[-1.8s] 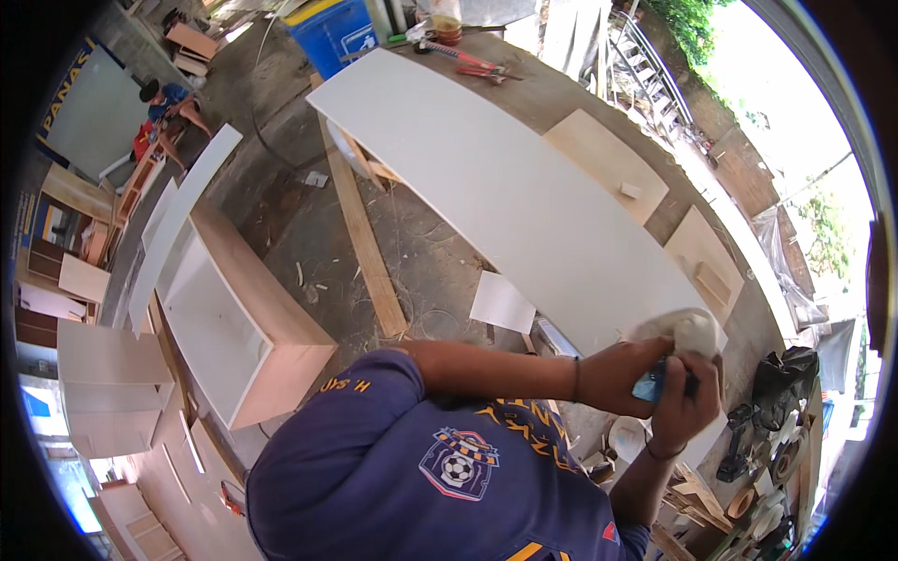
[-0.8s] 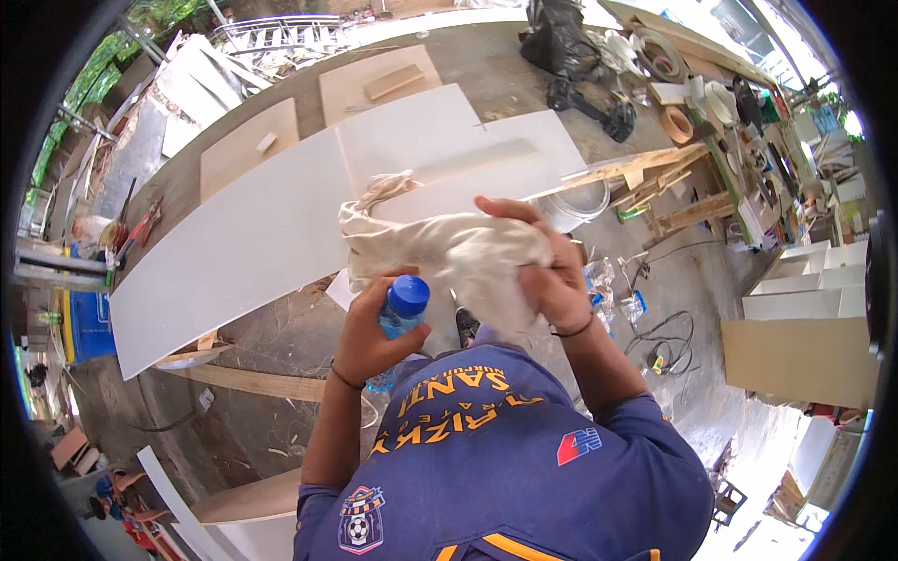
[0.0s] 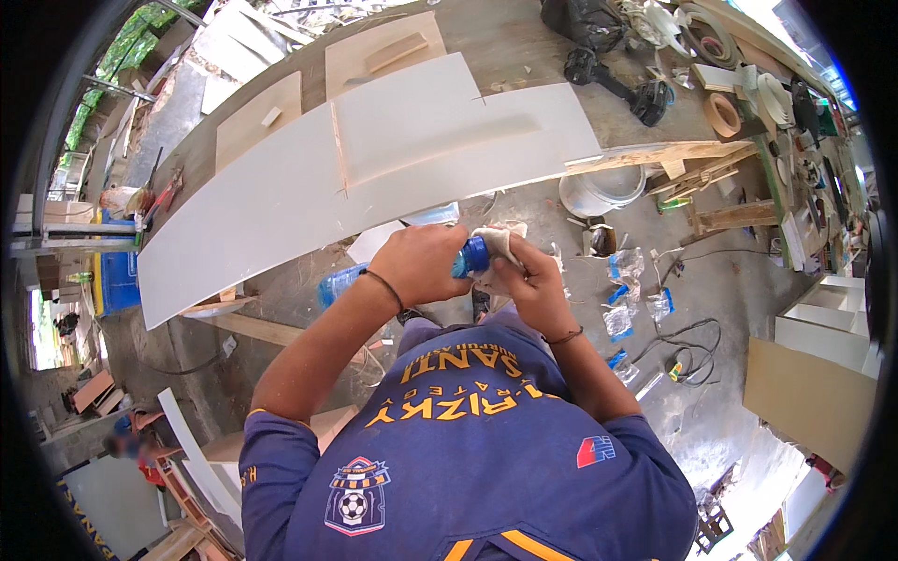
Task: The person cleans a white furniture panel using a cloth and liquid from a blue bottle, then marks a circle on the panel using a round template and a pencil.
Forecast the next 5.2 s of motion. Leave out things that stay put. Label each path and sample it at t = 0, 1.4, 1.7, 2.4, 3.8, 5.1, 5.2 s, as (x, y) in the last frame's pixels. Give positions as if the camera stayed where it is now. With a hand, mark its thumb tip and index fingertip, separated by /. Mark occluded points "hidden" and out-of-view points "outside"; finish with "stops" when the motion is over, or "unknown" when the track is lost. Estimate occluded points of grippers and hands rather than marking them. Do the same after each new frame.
blue plastic bottle with blue cap: (400, 272) (398, 304) (369, 338) (374, 324) (345, 354) (285, 362) (282, 359)
off-white cloth: (501, 250) (556, 204) (529, 184) (510, 198) (416, 225) (335, 241) (319, 252)
left hand: (465, 283)/(452, 249) (430, 293)/(406, 277) (388, 314)/(364, 307) (392, 302)/(368, 296) (356, 337)/(336, 333) (288, 344)/(278, 349) (286, 341)/(278, 345)
right hand: (500, 262)/(488, 239) (560, 200)/(560, 189) (508, 201)/(506, 183) (475, 208)/(467, 198) (456, 214)/(438, 197) (337, 257)/(321, 245) (308, 267)/(292, 257)

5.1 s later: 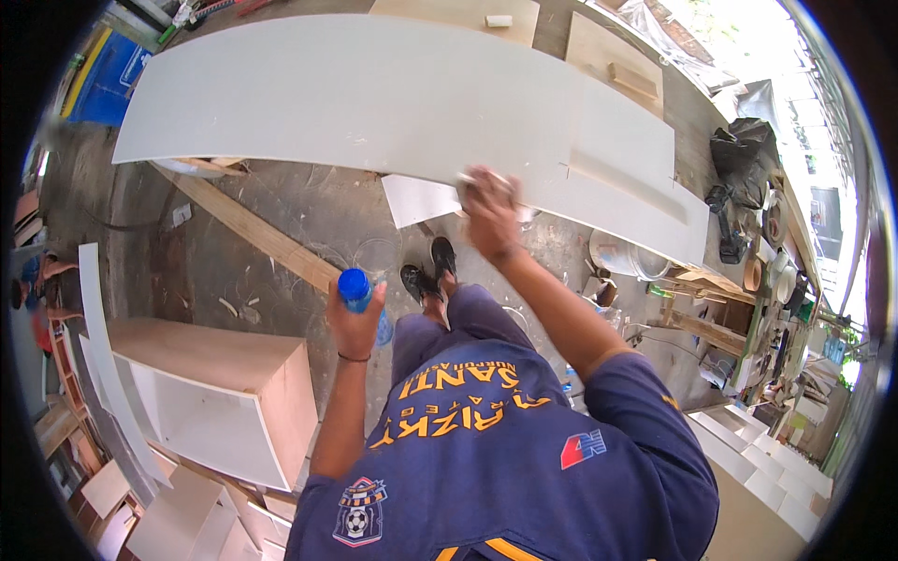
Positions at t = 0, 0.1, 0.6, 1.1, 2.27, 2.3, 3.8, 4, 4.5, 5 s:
blue plastic bottle with blue cap: (365, 306) (363, 300) (339, 336) (351, 351) (353, 291) (353, 292) (277, 282) (286, 270) stops
off-white cloth: (484, 192) (461, 192) (442, 179) (374, 200) (389, 199) (388, 199) (435, 202) (398, 191) (495, 208) (348, 229)
left hand: (381, 284)/(357, 283) (383, 280)/(360, 278) (344, 312)/(323, 315) (347, 325)/(330, 333) (365, 268)/(341, 273) (366, 267)/(342, 272) (298, 262)/(277, 258) (308, 255)/(287, 244) (303, 261)/(284, 249) (328, 270)/(317, 242)
right hand: (474, 208)/(464, 185) (433, 197)/(417, 174) (420, 186)/(397, 164) (394, 173)/(380, 155) (399, 172)/(385, 154) (389, 171)/(375, 153) (471, 200)/(471, 174) (342, 177)/(330, 148) (469, 202)/(474, 169) (350, 228)/(333, 205)

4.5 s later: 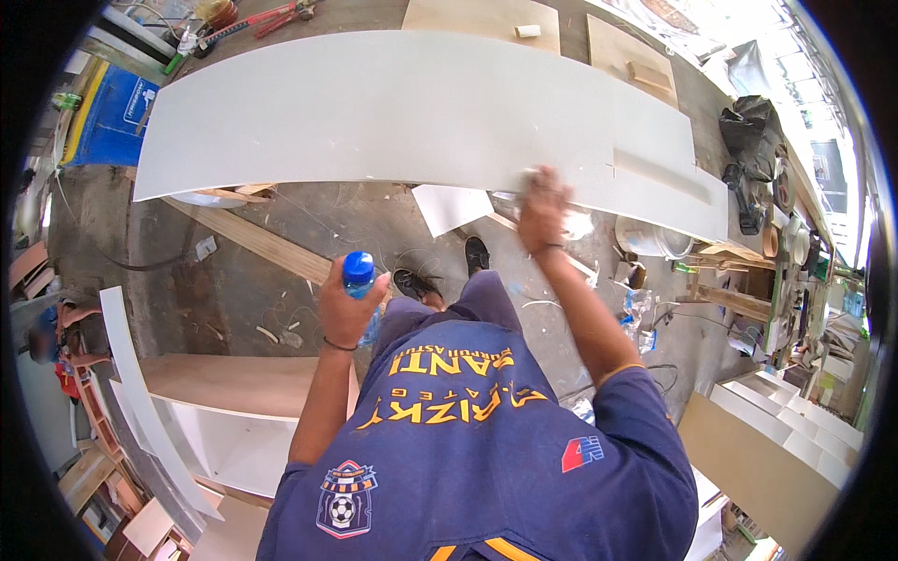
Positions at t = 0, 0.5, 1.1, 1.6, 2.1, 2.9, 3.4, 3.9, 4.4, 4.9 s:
blue plastic bottle with blue cap: (362, 293) (365, 288) (328, 268) (337, 303) (275, 356) (177, 262) (134, 200) (162, 131) stops
off-white cloth: (550, 208) (433, 240) (428, 249) (469, 199) (454, 177) (276, 184) (351, 190) (367, 206) (392, 192) (421, 205)
left hand: (386, 276)/(362, 266) (417, 282)/(401, 256) (394, 267)/(378, 238) (357, 299)/(337, 284) (279, 332)/(262, 330) (182, 251)/(171, 238) (131, 186)/(132, 173) (163, 125)/(169, 115) (198, 145)/(190, 128) (198, 146)/(191, 140)
right hand: (526, 204)/(527, 173) (437, 239)/(413, 218) (439, 235)/(422, 224) (515, 163)/(529, 149) (462, 128)/(474, 109) (230, 182)/(228, 160) (325, 165)/(356, 156) (364, 167)/(398, 181) (380, 174)/(412, 191) (424, 174)/(458, 189)

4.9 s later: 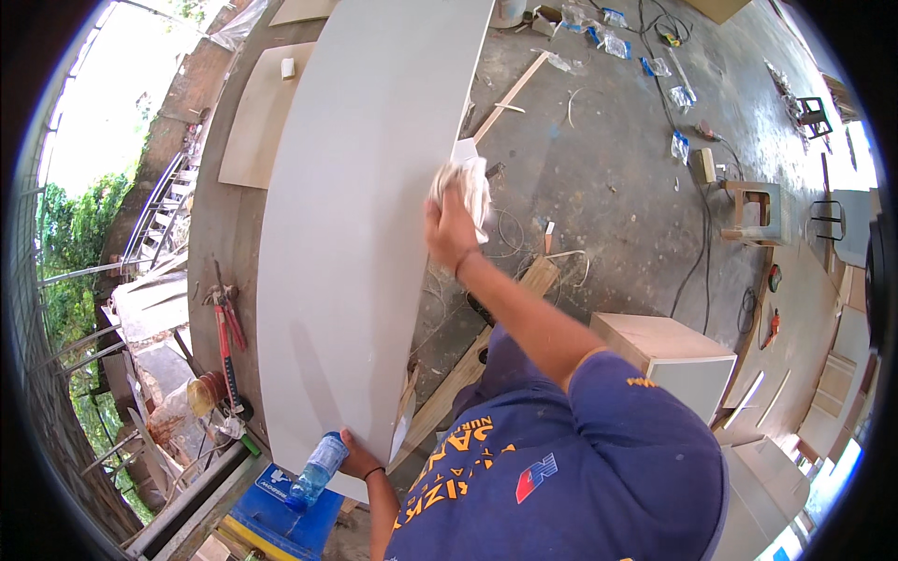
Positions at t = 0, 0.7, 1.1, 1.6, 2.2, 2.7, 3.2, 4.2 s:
blue plastic bottle with blue cap: (319, 468) (311, 465) (310, 466) (306, 468) (305, 460) (316, 459) (322, 452) (318, 443)
off-white cloth: (466, 192) (446, 200) (453, 274) (459, 232) (451, 218) (419, 374) (430, 343) (416, 363)
left hand: (345, 431)/(336, 438) (340, 425)/(330, 432) (341, 426)/(336, 432) (338, 430)/(330, 435) (341, 424)/(328, 427) (357, 441)/(318, 433) (362, 436)/(322, 430) (357, 438)/(326, 431)
right hand: (433, 184)/(454, 152) (424, 215)/(435, 206) (415, 263)/(424, 246) (418, 265)/(428, 243) (416, 218)/(440, 184) (402, 315)/(407, 288) (422, 316)/(420, 301) (411, 388)/(394, 379)

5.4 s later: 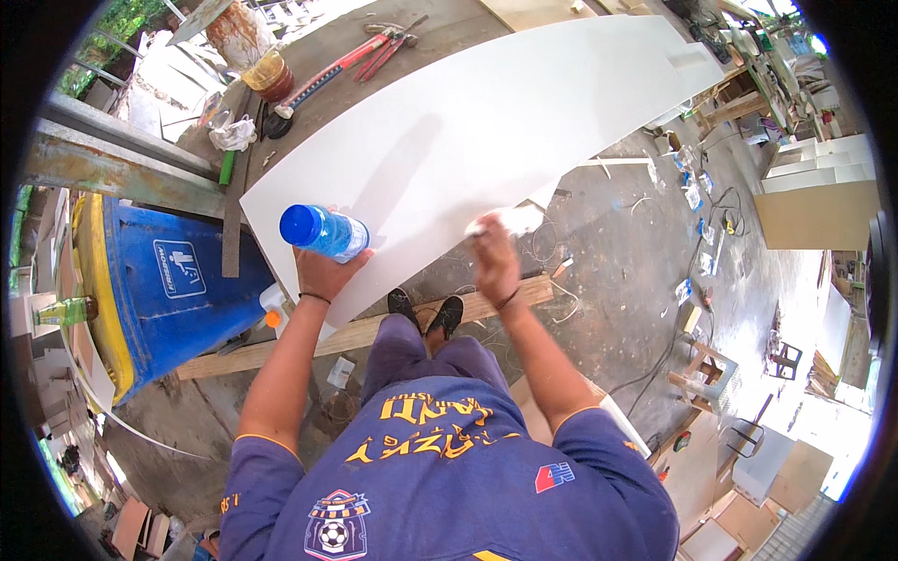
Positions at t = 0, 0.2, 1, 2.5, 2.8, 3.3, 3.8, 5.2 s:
blue plastic bottle with blue cap: (326, 231) (324, 231) (321, 232) (372, 202) (374, 201) (384, 205) (368, 203) (353, 202)
off-white cloth: (509, 222) (515, 216) (490, 223) (392, 290) (366, 319) (389, 306) (352, 334) (349, 331)
left hand: (369, 254)/(338, 214) (367, 253)/(336, 215) (367, 253)/(337, 215) (377, 250)/(349, 202) (377, 252)/(348, 203) (383, 251)/(357, 206) (374, 249)/(348, 206) (372, 251)/(347, 211)
right hand: (486, 243)/(476, 234) (545, 193)/(541, 176) (499, 223)/(494, 217) (398, 298)/(392, 291) (373, 319)/(369, 315) (370, 334)/(365, 325) (348, 341)/(341, 337) (380, 296)/(386, 293)

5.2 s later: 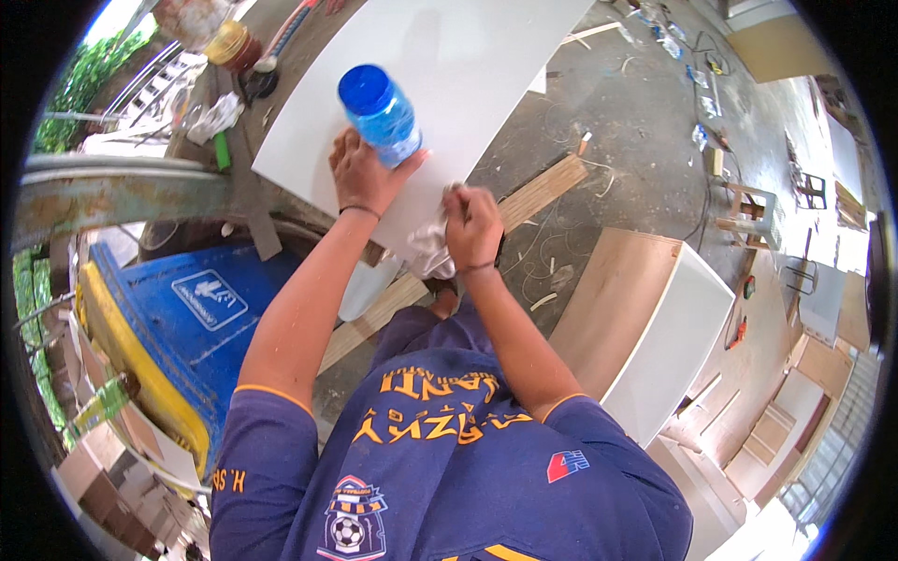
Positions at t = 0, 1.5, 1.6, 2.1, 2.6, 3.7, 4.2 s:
blue plastic bottle with blue cap: (382, 115) (381, 167) (381, 164) (367, 169) (361, 168) (366, 170) (381, 163)
off-white cloth: (432, 248) (535, 89) (536, 86) (514, 117) (544, 76) (515, 110) (540, 84)
left hand: (423, 156)/(378, 129) (425, 178)/(374, 133) (423, 178)/(375, 134) (418, 176)/(367, 132) (414, 173)/(365, 132) (414, 178)/(368, 133) (420, 176)/(377, 131)
right hand: (452, 195)/(456, 191) (553, 63)/(555, 73) (555, 59)/(557, 69) (536, 79)/(537, 88) (561, 44)/(565, 50) (539, 73)/(543, 85) (562, 53)/(564, 67)

